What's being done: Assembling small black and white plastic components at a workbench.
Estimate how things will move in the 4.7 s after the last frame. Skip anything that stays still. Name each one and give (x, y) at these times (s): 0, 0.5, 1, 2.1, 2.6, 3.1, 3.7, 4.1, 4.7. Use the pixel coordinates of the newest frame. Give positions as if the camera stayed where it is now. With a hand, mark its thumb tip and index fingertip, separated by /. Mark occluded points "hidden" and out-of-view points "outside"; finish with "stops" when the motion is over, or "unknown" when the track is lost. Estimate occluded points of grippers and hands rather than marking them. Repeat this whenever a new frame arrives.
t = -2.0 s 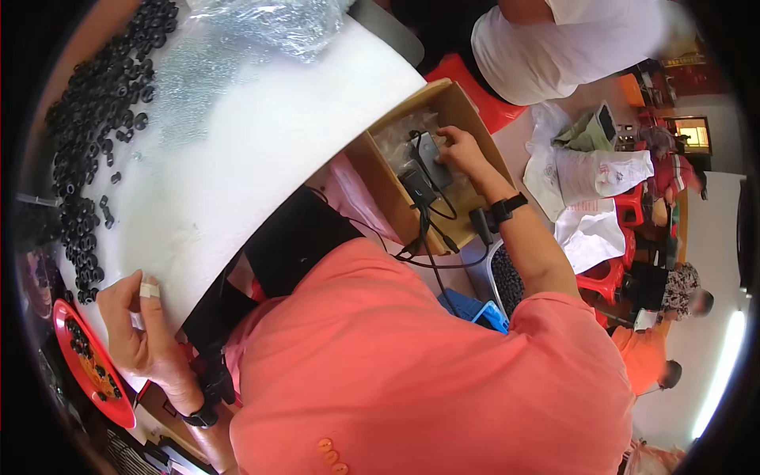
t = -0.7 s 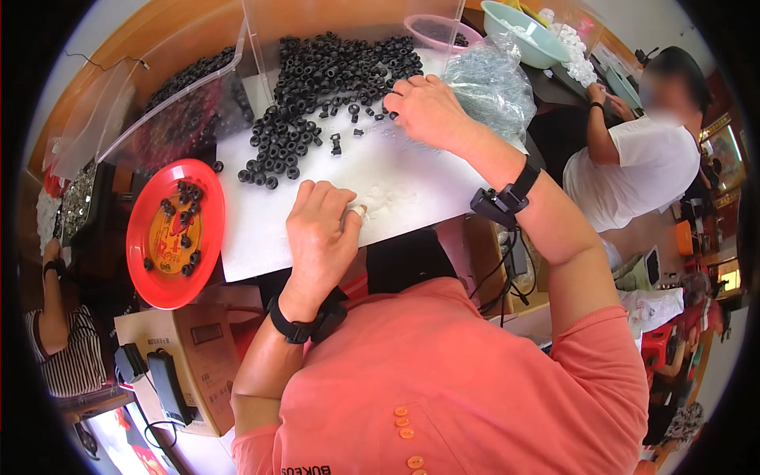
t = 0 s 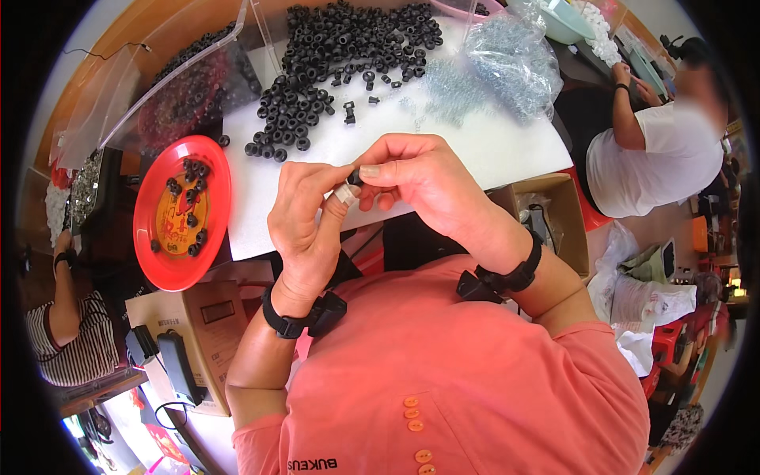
black round plastic housing: (355, 178) (343, 178) hidden (361, 180) (346, 170) (342, 170) stops
left hand: (350, 189)/(349, 167) (331, 181)/(336, 169) (347, 187)/(351, 175) (345, 189)/(357, 172) (345, 178)/(346, 164) (343, 176)/(347, 162) (341, 169)/(343, 155) (335, 174)/(339, 162) (336, 179)/(342, 166)
right hand: (369, 173)/(360, 173) (377, 104)/(376, 102) (346, 93)/(343, 94) (354, 89)/(344, 88) (370, 159)/(364, 154) (364, 171)/(359, 165) (362, 170)/(351, 158) (367, 122)/(356, 116) (367, 118)/(361, 111)

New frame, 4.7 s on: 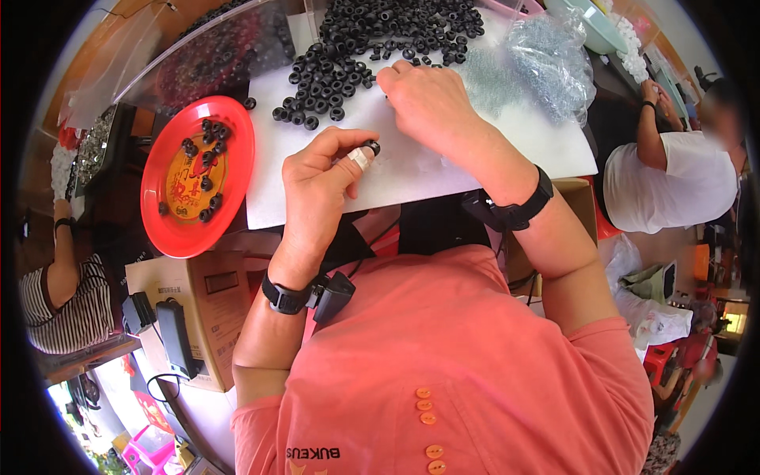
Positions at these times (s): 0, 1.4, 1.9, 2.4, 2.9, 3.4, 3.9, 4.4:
right hand: (402, 97)/(397, 89) (393, 129)/(392, 119) (386, 134)/(383, 131) (382, 129)/(377, 128) (393, 137)/(388, 131) (398, 139)/(384, 132) (396, 142)/(384, 130) (380, 165)/(391, 145)

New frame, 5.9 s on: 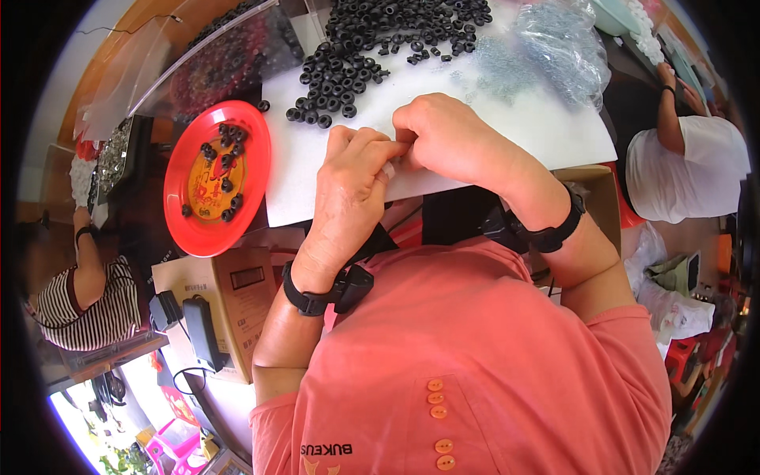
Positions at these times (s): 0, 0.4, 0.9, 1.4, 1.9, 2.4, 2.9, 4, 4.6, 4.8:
left hand: (385, 169)/(401, 153) (399, 155)/(406, 145) (400, 154)/(399, 145) (407, 156)/(407, 147) (409, 151)/(406, 146) (407, 144)/(403, 146) (294, 141)/(301, 136) (371, 203)/(371, 195) (416, 176)/(410, 176) (415, 182)/(409, 179)
right hand: (413, 148)/(410, 144) (424, 142)/(422, 142) (417, 137)/(417, 136) (423, 140)/(424, 139) (430, 146)/(427, 148) (424, 134)/(418, 139) (437, 131)/(439, 134) (435, 144)/(438, 141) (428, 190)/(428, 179) (423, 193)/(425, 181)

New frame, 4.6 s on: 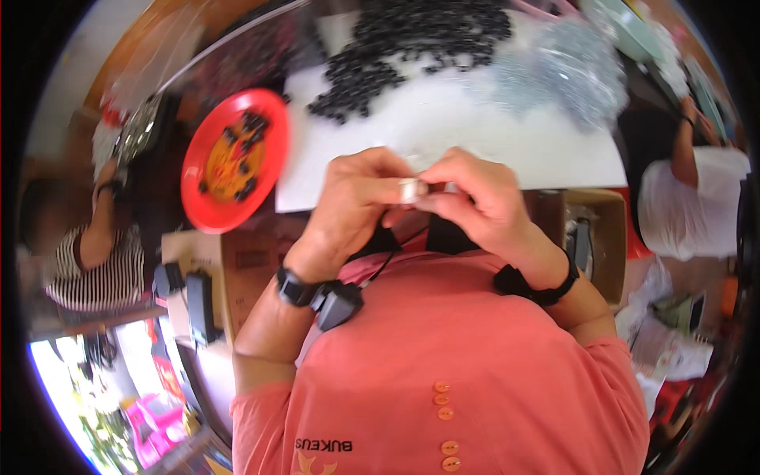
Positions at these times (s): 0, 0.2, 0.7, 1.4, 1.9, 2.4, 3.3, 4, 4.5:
left hand: (419, 182)/(415, 181) (418, 187)/(413, 184) (374, 263)/(369, 256) (313, 236)/(319, 235) (320, 233)/(325, 233) (323, 206)/(327, 206) (337, 176)/(341, 177) (342, 146)/(328, 114) (349, 114)/(308, 97)
right hand: (430, 196)/(430, 185) (424, 199)/(426, 187) (412, 217)/(411, 208) (428, 166)/(430, 159) (434, 147)/(436, 145) (456, 120)/(456, 127) (444, 127)/(447, 132) outside (575, 470)/(543, 456)

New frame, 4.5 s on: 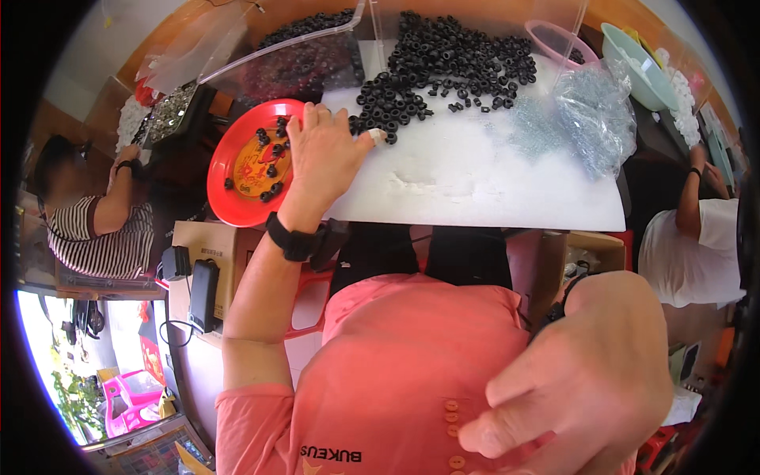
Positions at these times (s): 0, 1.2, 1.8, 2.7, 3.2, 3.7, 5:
tangle of small metal springs: hidden hidden (488, 142) (444, 157) (446, 152) (451, 156) (456, 154)
left hand: (371, 136)/(334, 115) (406, 173)/(416, 130) (433, 150)/(446, 137) (442, 162)/(443, 152) (435, 161)/(436, 151) (444, 159)/(444, 160) (442, 150)/(447, 155)
right hand: (555, 473)/(525, 457) (470, 156)/(456, 135) (492, 143)/(494, 140) (452, 146)/(451, 129) (457, 147)/(457, 128) (458, 149)/(460, 131) (469, 148)/(471, 132)

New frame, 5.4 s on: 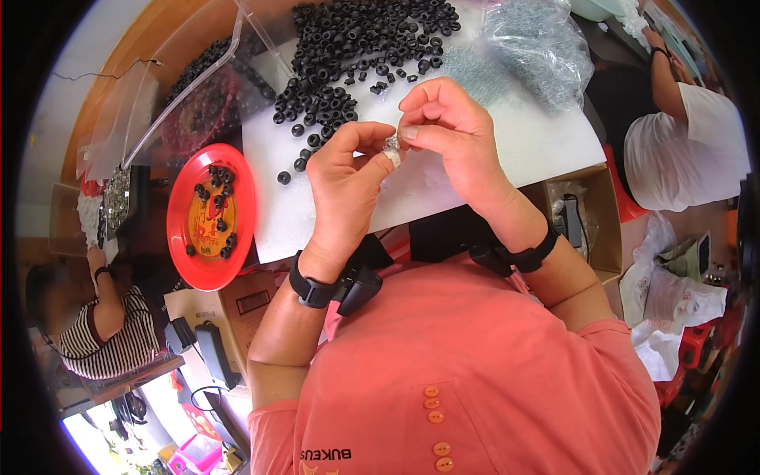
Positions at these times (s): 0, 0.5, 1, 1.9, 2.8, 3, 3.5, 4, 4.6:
left hand: (397, 152)/(390, 127) (389, 143)/(395, 150) (390, 147)/(396, 153) (391, 138)/(404, 152) (389, 150)/(395, 155) (383, 149)/(393, 154) (394, 150)/(391, 146) (392, 146)/(389, 143) (395, 144)/(392, 141)
right hand: (410, 129)/(408, 109) (410, 131)/(408, 113) (410, 135)/(408, 119) (398, 131)/(388, 127) (402, 134)/(397, 119) (404, 136)/(399, 121) (402, 131)/(401, 114) (402, 134)/(397, 121) (417, 137)/(413, 117)

